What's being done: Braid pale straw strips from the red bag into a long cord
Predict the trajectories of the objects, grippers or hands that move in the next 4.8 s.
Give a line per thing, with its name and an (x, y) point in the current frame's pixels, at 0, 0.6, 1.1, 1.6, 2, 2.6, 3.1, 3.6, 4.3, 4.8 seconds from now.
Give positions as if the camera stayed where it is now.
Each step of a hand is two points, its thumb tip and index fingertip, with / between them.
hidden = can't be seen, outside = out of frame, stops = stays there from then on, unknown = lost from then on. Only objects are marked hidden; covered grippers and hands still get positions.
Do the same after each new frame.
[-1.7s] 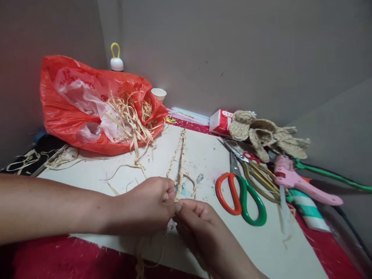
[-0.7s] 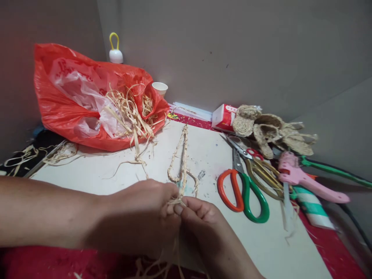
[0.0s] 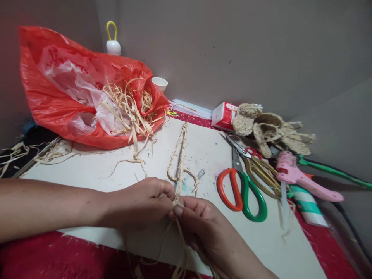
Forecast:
left hand: (177, 207)/(171, 212) (181, 213)/(171, 210) (178, 206)/(167, 210) (167, 205)/(169, 206) (166, 205)/(163, 214) (181, 204)/(166, 212) (177, 206)/(163, 212) (173, 210)/(163, 215) (181, 212)/(170, 225) (187, 208)/(175, 219)
right hand: (171, 202)/(180, 227) (172, 202)/(182, 225) (172, 204)/(175, 223) (175, 201)/(174, 223) (172, 201)/(175, 224) (176, 206)/(171, 223) (174, 211)/(180, 227) (171, 215)/(179, 239) (165, 246)/(159, 248) (209, 200)/(194, 194)

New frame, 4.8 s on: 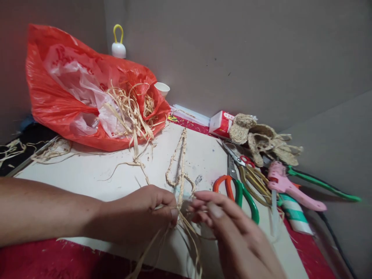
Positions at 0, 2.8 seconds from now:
left hand: (188, 215)/(175, 225) (166, 212)/(157, 216)
right hand: (209, 208)/(194, 200) (168, 218)/(183, 236)

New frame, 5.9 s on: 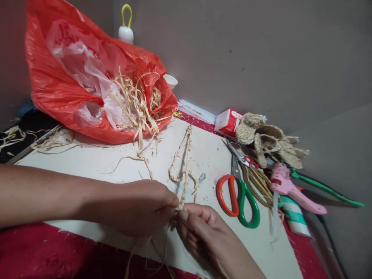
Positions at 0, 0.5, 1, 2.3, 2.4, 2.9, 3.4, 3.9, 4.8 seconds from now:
left hand: (176, 215)/(173, 231) (177, 235)/(179, 240) (167, 229)/(165, 235) (186, 178)/(180, 178) (187, 191)/(186, 189) (184, 209)/(174, 224) (181, 217)/(173, 230) (181, 217)/(165, 228) unknown
right hand: (178, 207)/(183, 235) (178, 208)/(183, 238) (177, 211)/(180, 233) (188, 211)/(186, 230) (188, 210)/(184, 230) (184, 212)/(183, 229) (176, 216)/(169, 231) (179, 225)/(184, 246) unknown

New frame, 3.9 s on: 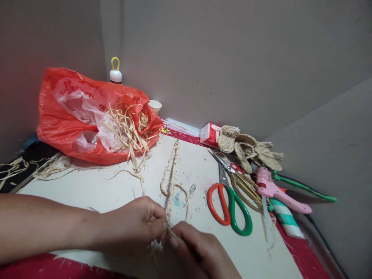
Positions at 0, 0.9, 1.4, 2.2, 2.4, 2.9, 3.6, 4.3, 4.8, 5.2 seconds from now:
braided pale straw cord: (170, 195) hidden hidden (174, 185) (176, 188) (175, 190) (173, 182) (165, 186) (165, 180) (171, 171)

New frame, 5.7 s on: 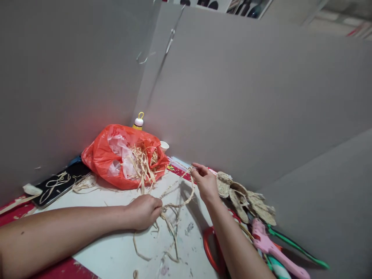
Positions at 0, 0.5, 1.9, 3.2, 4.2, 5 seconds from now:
braided pale straw cord: (180, 198) (195, 210) (189, 203) (217, 186) (186, 202) (183, 201)
left hand: (159, 211)/(154, 217) (169, 238)/(163, 245) (189, 227)/(172, 234) (156, 178)/(149, 185) (169, 209)/(159, 215) (183, 209)/(180, 224)
right hand: (190, 167)/(192, 164) (210, 184)/(210, 174) (195, 199)/(190, 190) unknown

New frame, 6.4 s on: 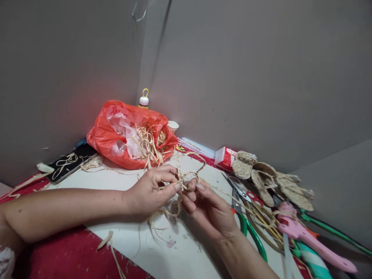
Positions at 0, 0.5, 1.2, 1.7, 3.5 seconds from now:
braided pale straw cord: (185, 174) (184, 172) (189, 179) (181, 189) (198, 175)
left hand: (181, 186)/(178, 198) (174, 190)/(173, 198) (174, 201)/(181, 206) (171, 202)/(171, 207) (196, 170)/(196, 171)
right hand: (197, 185)/(192, 188) (189, 184)/(181, 173) (182, 191)/(179, 192) (184, 189)/(190, 196) (189, 154)/(189, 153)

